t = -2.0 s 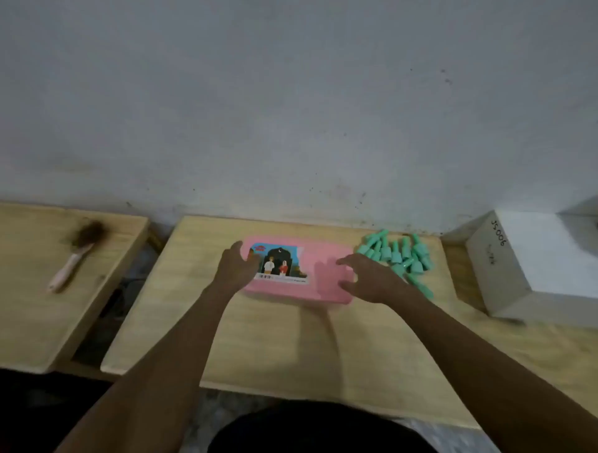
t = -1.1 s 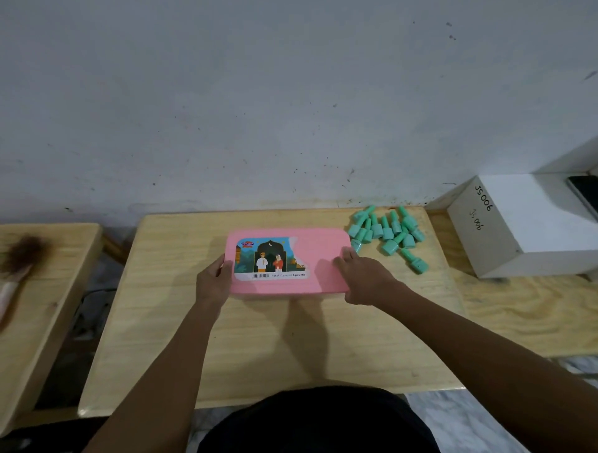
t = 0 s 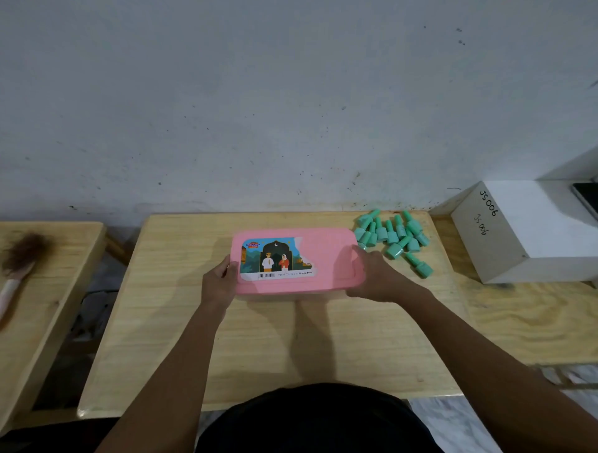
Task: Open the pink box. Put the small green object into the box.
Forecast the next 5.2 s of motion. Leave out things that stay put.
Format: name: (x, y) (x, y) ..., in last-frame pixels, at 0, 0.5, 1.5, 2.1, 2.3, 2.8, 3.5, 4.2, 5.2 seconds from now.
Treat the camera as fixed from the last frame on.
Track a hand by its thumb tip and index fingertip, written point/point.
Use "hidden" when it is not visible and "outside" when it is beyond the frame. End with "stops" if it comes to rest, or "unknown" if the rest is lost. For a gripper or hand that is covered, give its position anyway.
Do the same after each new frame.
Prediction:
pink lid with picture sticker: (297, 261) (298, 257) (299, 250) (280, 239) (274, 232) (215, 228) (195, 275) stops
clear plastic box: (295, 296) (295, 296) (295, 296) (295, 296) (295, 296) (295, 296) (295, 296) (295, 296) (289, 261)
bunch of slim gold cartons: hidden hidden (276, 282) (276, 282) (276, 282) (276, 282) (262, 269) (260, 276) (270, 274)
left hand: (234, 261)/(237, 252) (234, 262)/(240, 253) (234, 259)/(234, 261) (221, 254)/(235, 260) (212, 250)/(225, 254) (159, 254)/(161, 255) (192, 307)/(148, 298) (218, 263)/(219, 270) (236, 262)/(240, 280)
right hand: (346, 292)/(344, 251) (341, 244)/(352, 251) (348, 222)/(341, 233) (318, 209)/(320, 204) (325, 199)/(320, 197) (299, 210)/(295, 214) (258, 298)/(250, 294) (273, 274)/(272, 267) (294, 264)/(299, 249)

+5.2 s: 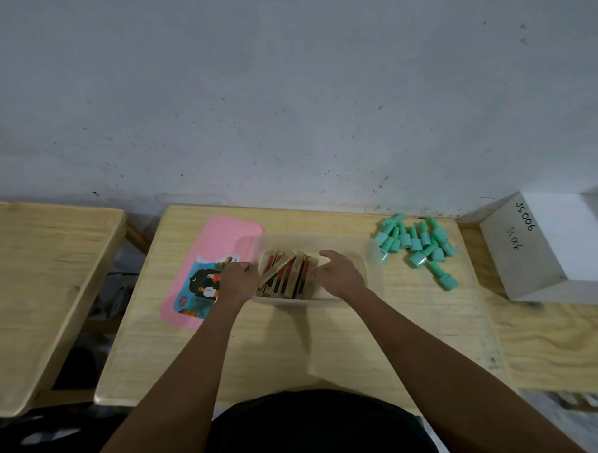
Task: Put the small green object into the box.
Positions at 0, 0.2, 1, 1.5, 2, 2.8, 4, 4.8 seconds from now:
small green nail polish bottle: hidden (383, 236) (383, 236) (383, 236) (389, 231) (359, 232) (344, 252) (350, 249)
small green nail polish bottle: hidden hidden hidden (410, 251) (430, 244) (396, 239) (362, 252) (363, 251)
left hand: (254, 261)/(258, 280) (253, 260)/(259, 275) (252, 258)/(258, 272) (382, 226)/(380, 222) (387, 240)/(379, 233) (363, 232)/(359, 230) (346, 256)/(345, 246) (340, 254)/(346, 251)
right hand: (313, 267)/(319, 252) (366, 248)/(362, 239) (380, 250)/(388, 259) (406, 247)/(410, 257) (428, 240)/(431, 247) (390, 243)/(394, 240) (367, 250)/(368, 244) (371, 247)/(368, 244)

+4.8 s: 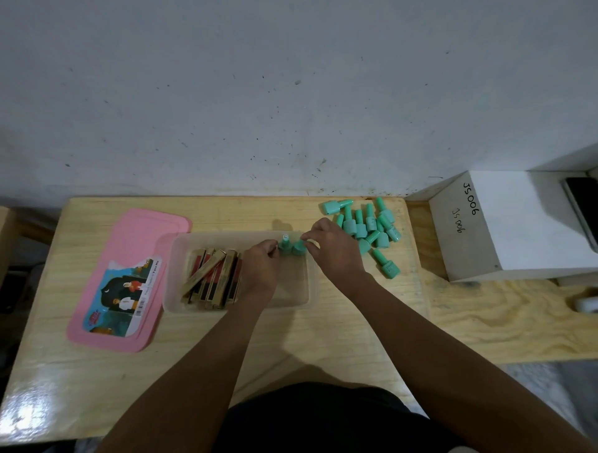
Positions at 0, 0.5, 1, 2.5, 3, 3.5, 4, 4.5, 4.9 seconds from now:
small green nail polish bottle: (367, 243) (367, 243) (365, 246) (317, 252) (278, 254) (283, 256) stops
small green nail polish bottle: (386, 265) (386, 265) (384, 263) (369, 262) (308, 252) (302, 254) stops
left hand: (275, 250)/(282, 245) (282, 250)/(276, 240) (366, 258)/(363, 245) (336, 239)/(337, 245) (291, 257)/(290, 252) (288, 260)/(285, 250) (286, 261)/(287, 251) (283, 262)/(286, 253) (289, 259)/(282, 248)
right hand: (308, 242)/(305, 237) (316, 245)/(314, 236) (393, 272)/(396, 264) (379, 260)/(379, 264) (310, 256)/(313, 247) (304, 259)/(308, 246) (306, 255)/(308, 244) (306, 252)/(306, 240) (313, 250)/(314, 238)

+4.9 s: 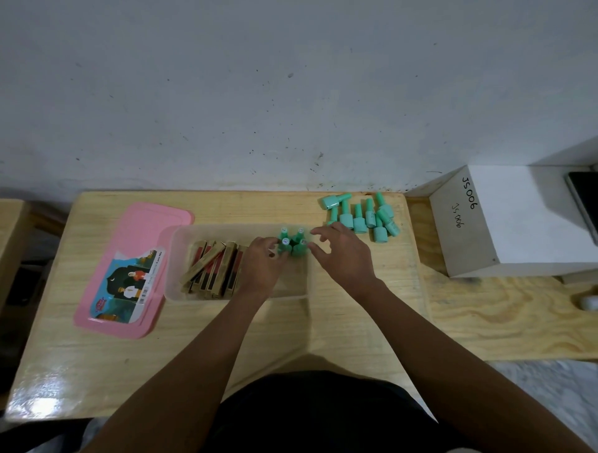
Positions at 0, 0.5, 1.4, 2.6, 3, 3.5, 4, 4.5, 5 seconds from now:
small green nail polish bottle: (370, 215) (370, 215) (371, 206) (268, 254) (268, 256) (280, 257) (285, 253) stops
small green nail polish bottle: (392, 227) (392, 227) (397, 222) (301, 254) (298, 258) (298, 258) stops
left hand: (287, 251)/(280, 240) (356, 235)/(352, 228) (375, 206)/(365, 215) (265, 248)/(263, 244) (267, 252)/(265, 248) (282, 261)/(281, 250) (286, 255)/(284, 246) (288, 258)/(284, 251) (337, 234)/(338, 224)
right hand: (310, 242)/(311, 230) (402, 237)/(404, 230) (394, 227)/(394, 222) (299, 258)/(301, 248) (298, 257)/(303, 256) (302, 251)/(302, 246) (304, 252)/(305, 245) (306, 250)/(309, 244) (385, 240)/(387, 237)

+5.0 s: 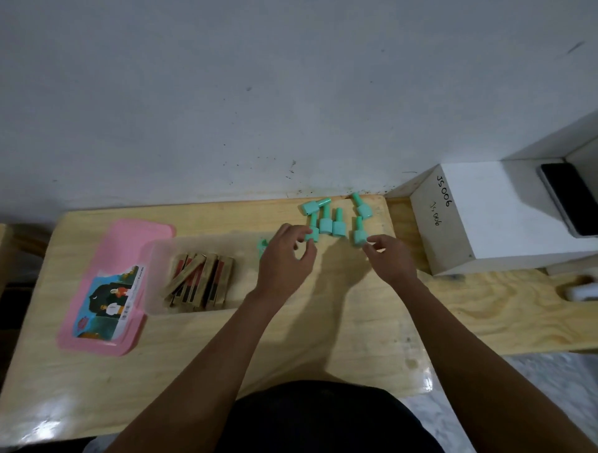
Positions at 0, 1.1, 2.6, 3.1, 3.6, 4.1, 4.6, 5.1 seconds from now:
small green nail polish bottle: (326, 221) hidden (277, 255) (249, 269) (255, 278) (263, 276) (264, 272) (265, 270)
small green nail polish bottle: (360, 234) (376, 233) (317, 259) (282, 270) (279, 275) (278, 272) stops
left hand: (311, 240)/(311, 229) (344, 221)/(328, 218) (281, 243)/(284, 238) (256, 267)/(253, 253) (259, 283)/(258, 271) (266, 283)/(268, 277) (267, 278)/(269, 270) (270, 275)/(266, 263)
right hand: (364, 242)/(367, 239) (370, 231)/(374, 240) (322, 252)/(320, 253) (285, 272)/(287, 262) (280, 272)/(283, 270) (284, 274)/(287, 269) (282, 266)/(286, 261) (287, 268)/(292, 259)

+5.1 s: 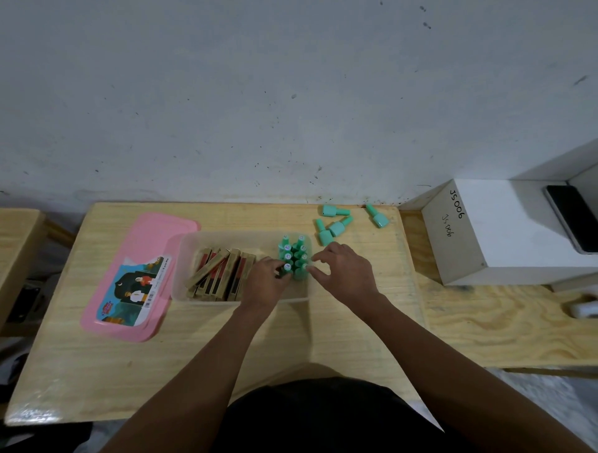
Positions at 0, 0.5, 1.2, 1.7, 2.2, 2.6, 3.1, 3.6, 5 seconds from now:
small green nail polish bottle: (339, 226) (339, 226) (336, 231) (343, 227) (298, 239) (272, 263) (281, 278) (284, 278) (288, 277)
small green nail polish bottle: (377, 217) (377, 217) (374, 215) (382, 217) (338, 239) (307, 268) (303, 279) stops
left hand: (291, 273)/(286, 261) (320, 231)/(309, 235) (350, 225)/(337, 220) (357, 212)/(356, 222) (303, 226)/(309, 224) (276, 249)/(278, 250) (281, 275)/(280, 269) (285, 284)/(285, 272) (292, 283)/(293, 273)
right hand: (309, 266)/(313, 258) (391, 238)/(389, 239) (373, 217)/(376, 206) (384, 215)/(378, 216) (343, 237)/(340, 233) (307, 268)/(307, 262) (302, 282)/(300, 274) (302, 278)/(299, 270) (309, 278)/(307, 270)

